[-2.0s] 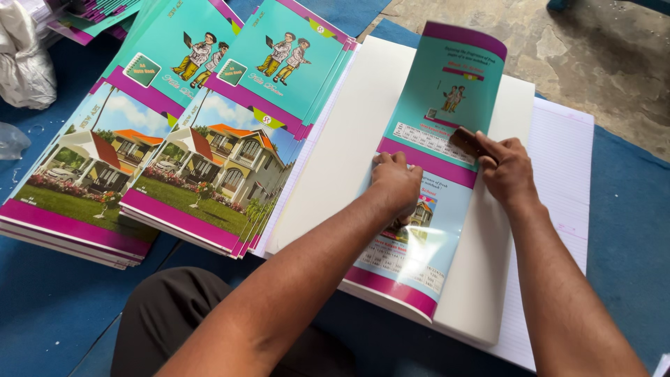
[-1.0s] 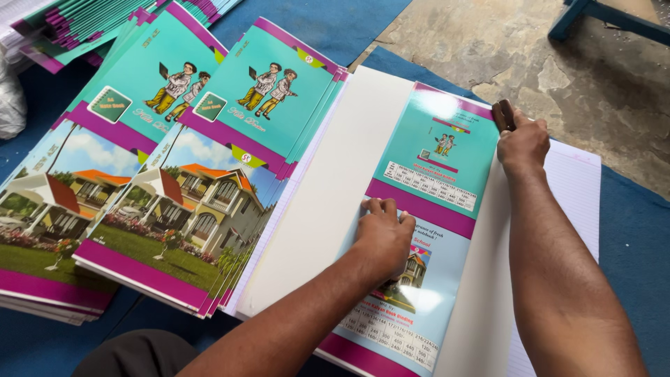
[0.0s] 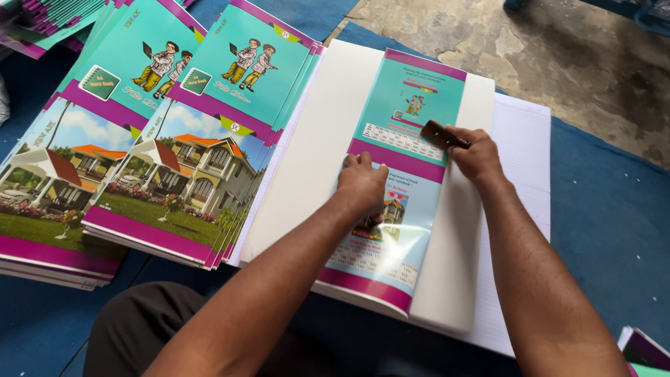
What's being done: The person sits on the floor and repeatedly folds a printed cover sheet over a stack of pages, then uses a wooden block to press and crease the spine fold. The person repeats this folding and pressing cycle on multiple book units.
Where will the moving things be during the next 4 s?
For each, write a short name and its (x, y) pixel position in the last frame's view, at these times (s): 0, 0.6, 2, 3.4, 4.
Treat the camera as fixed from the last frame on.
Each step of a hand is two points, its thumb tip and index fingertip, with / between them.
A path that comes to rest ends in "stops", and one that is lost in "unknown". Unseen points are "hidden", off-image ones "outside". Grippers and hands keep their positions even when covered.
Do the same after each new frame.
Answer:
dark brown wooden block: (447, 138) (429, 210) (476, 258) (533, 282) (533, 282)
teal and magenta printed cover sheet: (396, 171) (396, 170) (391, 173) (389, 121) (287, 141)
left hand: (377, 222)/(383, 166) (374, 217)/(381, 160) (399, 210)/(399, 188) (385, 159)/(400, 120) (251, 115)/(250, 85)
right hand: (451, 152)/(449, 129) (437, 221)/(426, 198) (478, 260)/(475, 237) (462, 247)/(479, 237) (461, 247)/(478, 240)

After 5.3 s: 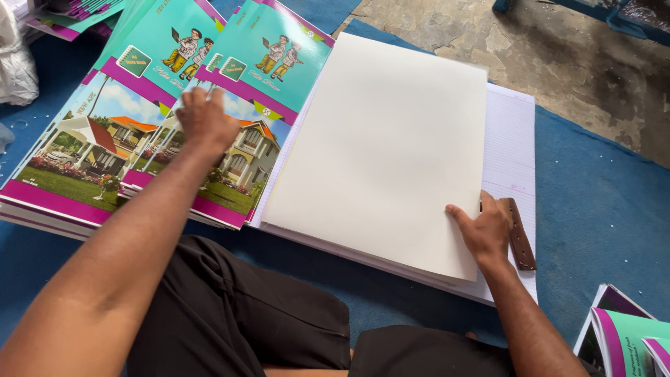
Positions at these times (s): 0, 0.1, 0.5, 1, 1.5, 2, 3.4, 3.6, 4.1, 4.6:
teal and magenta printed cover sheet: (387, 152) (389, 149) (393, 147) (412, 159) (420, 160) (421, 157) (392, 125) (389, 126) (383, 131) (381, 132)
left hand: (231, 120)/(218, 90) (250, 122)/(239, 94) (299, 131)/(289, 135) (317, 154)/(312, 155) (335, 158)/(328, 154) (343, 164)/(353, 157) (359, 141)/(344, 134) (351, 150)/(334, 141) (334, 145)/(331, 138) (334, 148)/(331, 139)
right hand: (448, 212)/(471, 204) (453, 204)/(479, 192) (474, 200)/(484, 189) (491, 205)/(509, 188) (510, 183)/(514, 166) (469, 175)/(471, 145) (393, 138)/(413, 107) (387, 139)/(408, 108) (380, 143)/(402, 114) (377, 146)/(399, 117)

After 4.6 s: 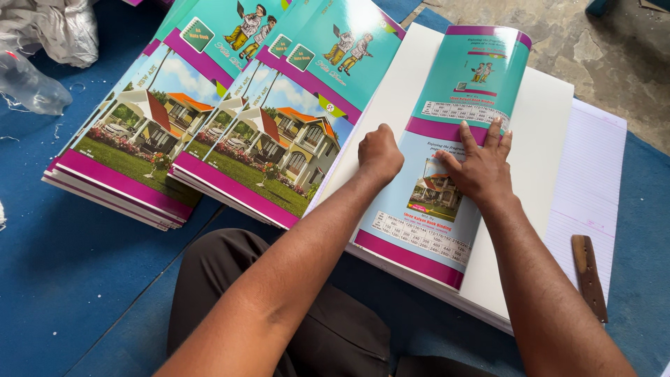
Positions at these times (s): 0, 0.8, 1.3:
left hand: (388, 152)/(385, 142) (422, 182)/(429, 151) (417, 182)/(429, 150)

